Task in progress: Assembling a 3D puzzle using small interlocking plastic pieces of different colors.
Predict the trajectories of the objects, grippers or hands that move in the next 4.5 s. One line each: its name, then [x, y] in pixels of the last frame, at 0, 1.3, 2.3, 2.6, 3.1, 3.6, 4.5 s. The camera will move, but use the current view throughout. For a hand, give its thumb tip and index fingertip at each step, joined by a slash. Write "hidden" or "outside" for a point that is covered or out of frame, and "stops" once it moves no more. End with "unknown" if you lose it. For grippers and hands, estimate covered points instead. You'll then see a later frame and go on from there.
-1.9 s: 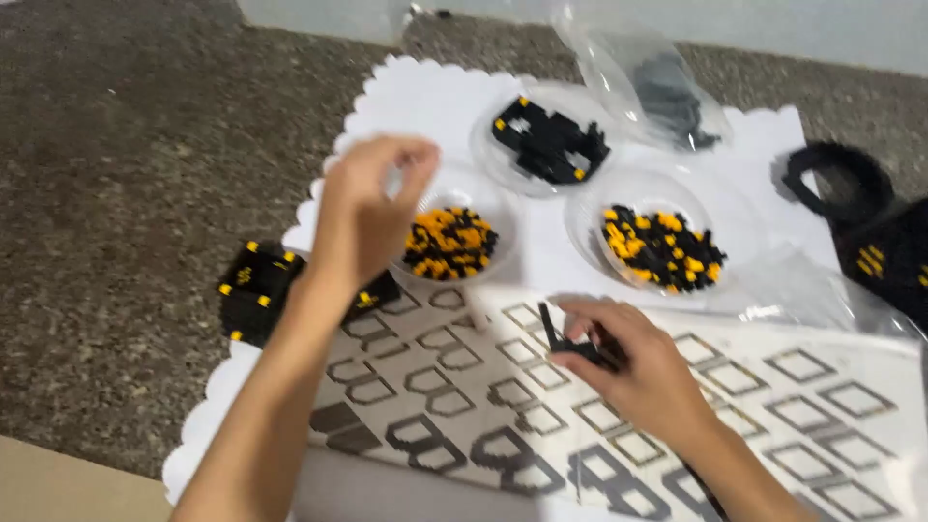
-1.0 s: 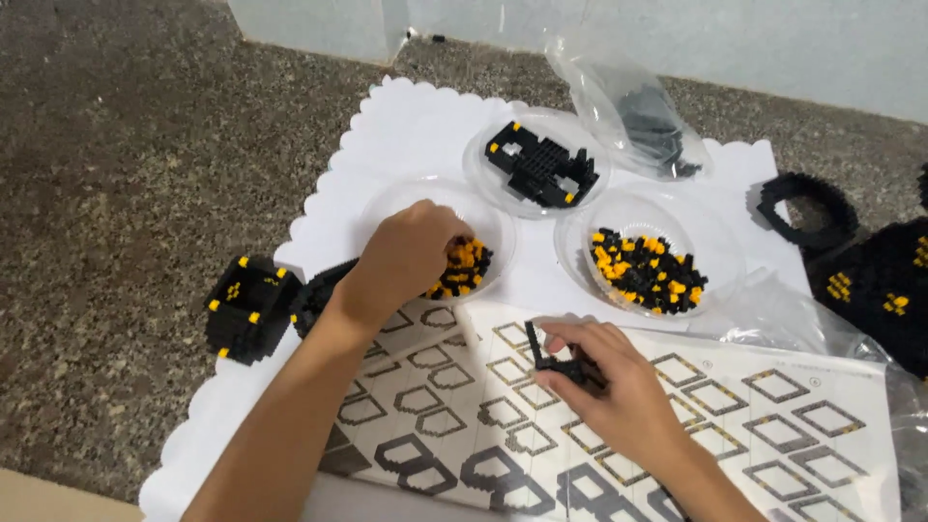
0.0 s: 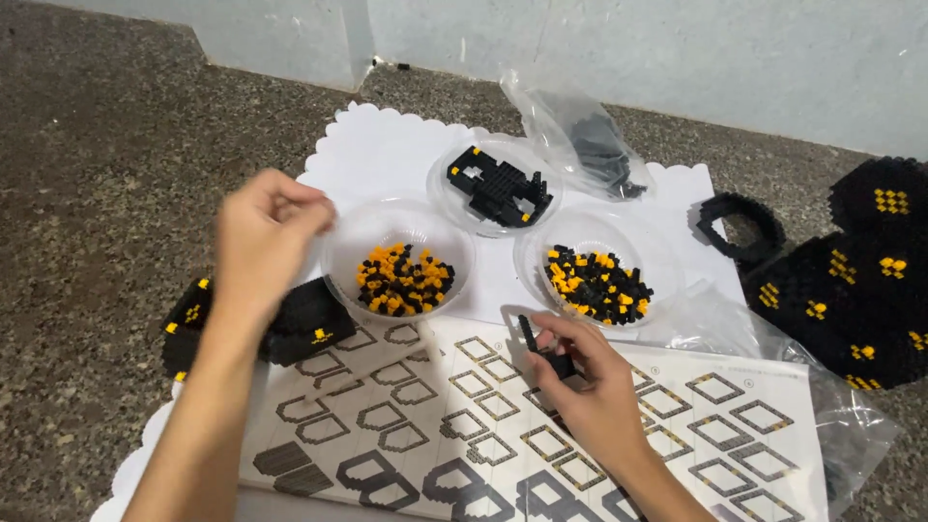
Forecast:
thin black L-shaped brick assembly: [541, 352] [517, 364] [512, 381] [513, 382] [513, 383] [512, 384] [511, 392]
left hand: [327, 213]/[326, 203] [499, 342]/[509, 341] [488, 345]/[502, 344] [484, 348]/[504, 343] [490, 350]/[502, 352] stops
right hand: [534, 359]/[533, 320] [509, 372]/[506, 348] [498, 394]/[501, 355] [500, 395]/[501, 357] [500, 396]/[502, 358] [502, 397]/[505, 358] [498, 422]/[502, 345]

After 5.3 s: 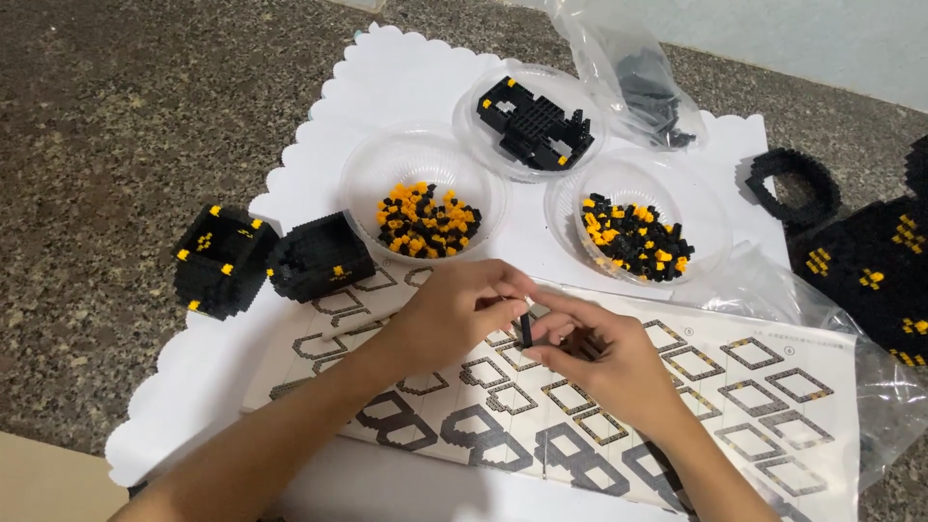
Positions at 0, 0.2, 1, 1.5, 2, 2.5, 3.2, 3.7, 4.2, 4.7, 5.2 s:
thin black L-shaped brick assembly: [531, 335] [537, 329] [539, 330] stops
small white plastic mallet: hidden hidden [518, 260] [539, 299] [545, 285] [524, 291] [540, 331] [538, 289] [541, 300] [529, 294] [528, 276]
left hand: [516, 302]/[534, 302] [475, 327]/[462, 312] [470, 315]/[478, 306] [502, 329]/[507, 319] [506, 318]/[513, 300] [476, 314]/[483, 315] [508, 334]/[498, 341] [497, 312]/[511, 304] [508, 306]/[501, 313] [496, 298]/[491, 301] [491, 302]/[498, 292]
right hand: [531, 356]/[528, 295] [537, 345]/[530, 308] [534, 344]/[529, 288] [555, 349]/[541, 290] [549, 354]/[544, 285] [549, 355]/[544, 287] stops

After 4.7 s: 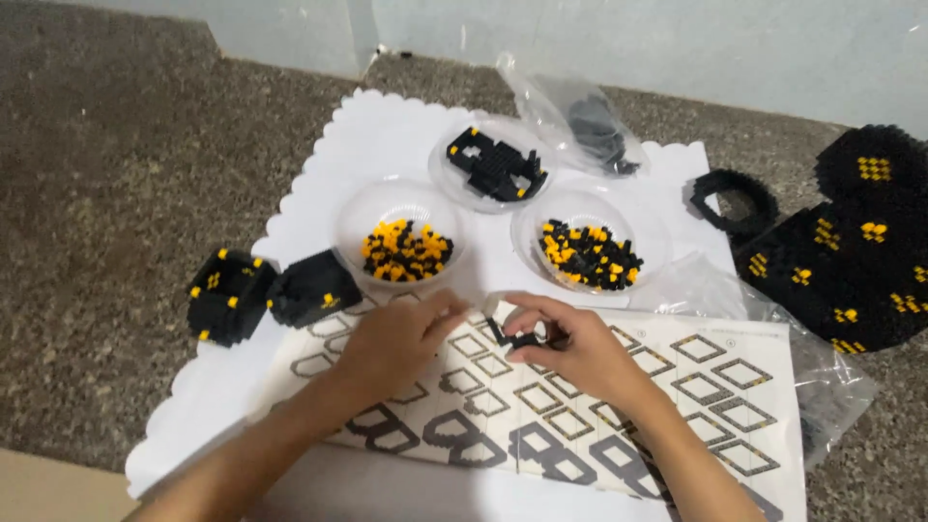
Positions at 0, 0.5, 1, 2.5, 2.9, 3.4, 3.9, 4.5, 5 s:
thin black L-shaped brick assembly: [509, 339] [507, 337] [516, 316] [506, 307] [506, 308] [507, 307] [507, 307] [506, 309] [488, 320]
small white plastic mallet: [490, 304] [488, 289] [448, 306] [476, 272] [476, 272] [476, 272] [476, 272] [476, 272] hidden
left hand: [460, 310]/[459, 314] [456, 313]/[464, 305] [437, 334]/[441, 320] [495, 312]/[500, 307] [492, 312]/[497, 309] [497, 311]/[502, 309] [497, 310]/[502, 309] [497, 312]/[502, 312] [490, 304]/[498, 314]
right hand: [509, 362]/[501, 303] [509, 362]/[505, 304] [513, 340]/[530, 270] [524, 321]/[529, 293] [523, 321]/[528, 296] [522, 321]/[528, 295] [525, 320]/[531, 296] [525, 318]/[529, 297] [590, 241]/[590, 232]

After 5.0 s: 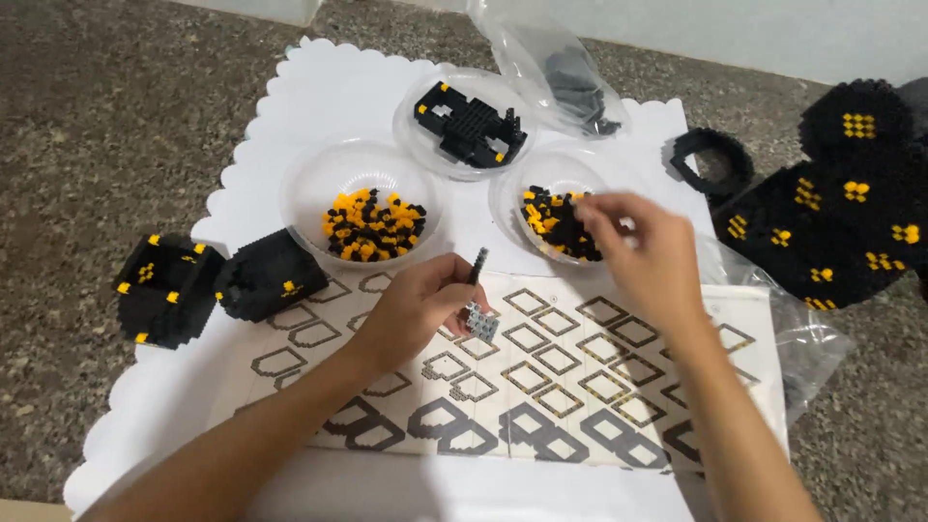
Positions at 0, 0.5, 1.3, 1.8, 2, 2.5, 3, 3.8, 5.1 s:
thin black L-shaped brick assembly: [476, 304] [472, 295] [482, 303] [442, 315] [460, 319] [471, 319] [473, 320] stops
left hand: [478, 288]/[485, 296] [467, 279]/[477, 285] [469, 294]/[484, 243] [466, 267]/[475, 251] [476, 276]/[482, 255] [482, 284]/[484, 257] [485, 288]/[485, 256] [485, 288]/[483, 257] [483, 292]/[483, 264]
right hand: [583, 212]/[582, 202] [567, 219]/[562, 196] [511, 274]/[514, 254] [511, 276]/[509, 255] [511, 278]/[511, 256] [509, 275]/[509, 253] [505, 281]/[508, 258] stops

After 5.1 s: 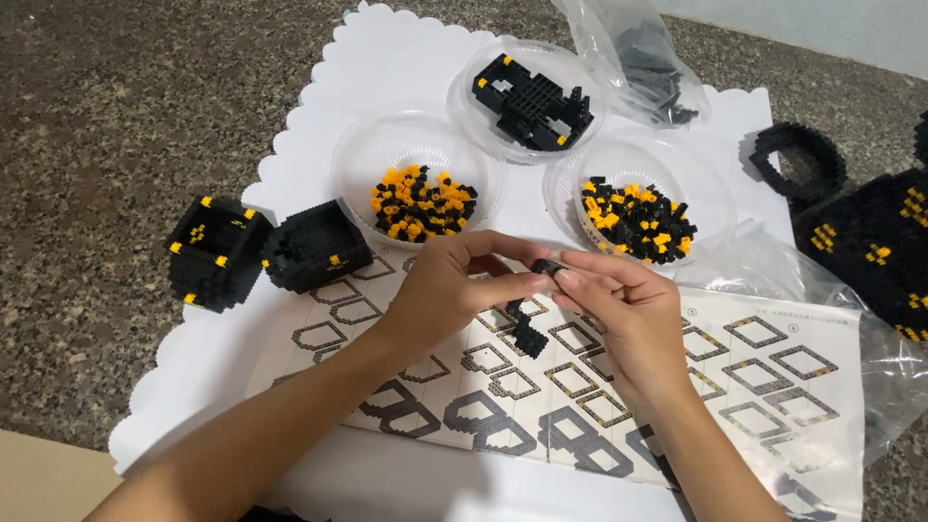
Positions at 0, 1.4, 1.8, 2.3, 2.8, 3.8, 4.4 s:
thin black L-shaped brick assembly: [521, 319] [521, 327] [529, 334] [530, 339] stops
small white plastic mallet: hidden hidden hidden hidden [527, 280] [546, 319] [536, 317]
tiny black brick: [552, 267] [553, 282] [539, 289] [536, 297] hidden hidden hidden
left hand: [541, 284]/[541, 254] [546, 296]/[540, 275] [526, 285]/[524, 274] [450, 303]/[448, 294] [488, 285]/[496, 289] [516, 315]/[520, 327] [508, 312]/[510, 327]
right hand: [565, 279]/[568, 252] [562, 294]/[567, 260] [549, 300]/[543, 277] [530, 310]/[522, 290] [537, 312]/[531, 280] [541, 304]/[534, 275] [541, 306]/[537, 274]

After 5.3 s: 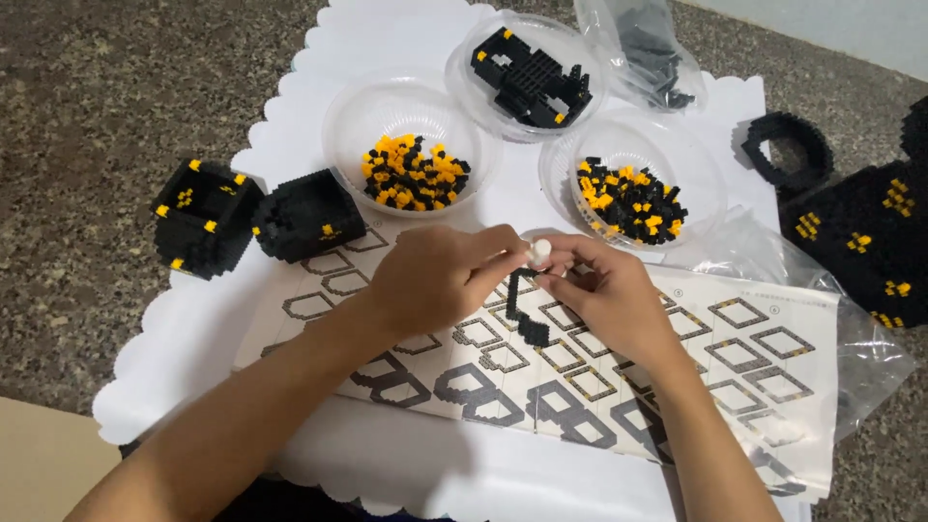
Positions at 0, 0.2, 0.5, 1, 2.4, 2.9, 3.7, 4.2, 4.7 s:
thin black L-shaped brick assembly: [519, 313] [518, 312] [518, 315] [519, 312] [517, 295] [517, 310] [509, 292] [524, 299] [518, 293]
small white plastic mallet: [539, 254] [541, 251] [535, 260] [524, 258] [536, 325] [544, 254] [507, 231] [502, 217] [502, 217]
tiny black brick: hidden hidden hidden [530, 273] [527, 272] [529, 272] [535, 261] [541, 259] [537, 247]
left hand: [509, 255]/[510, 258] [515, 255]/[518, 258] [515, 261]/[511, 263] [500, 258]/[497, 265] [521, 314]/[526, 320] [519, 255]/[525, 256] [507, 262]/[512, 245] [523, 267]/[528, 253] [519, 255]/[526, 241]
right hand: [546, 285]/[531, 249] [548, 288]/[533, 254] [549, 289]/[530, 253] [546, 285]/[531, 261] [547, 285]/[529, 259] [546, 286]/[533, 256] [531, 277]/[534, 243] [532, 271]/[549, 229] [553, 261]/[556, 229]

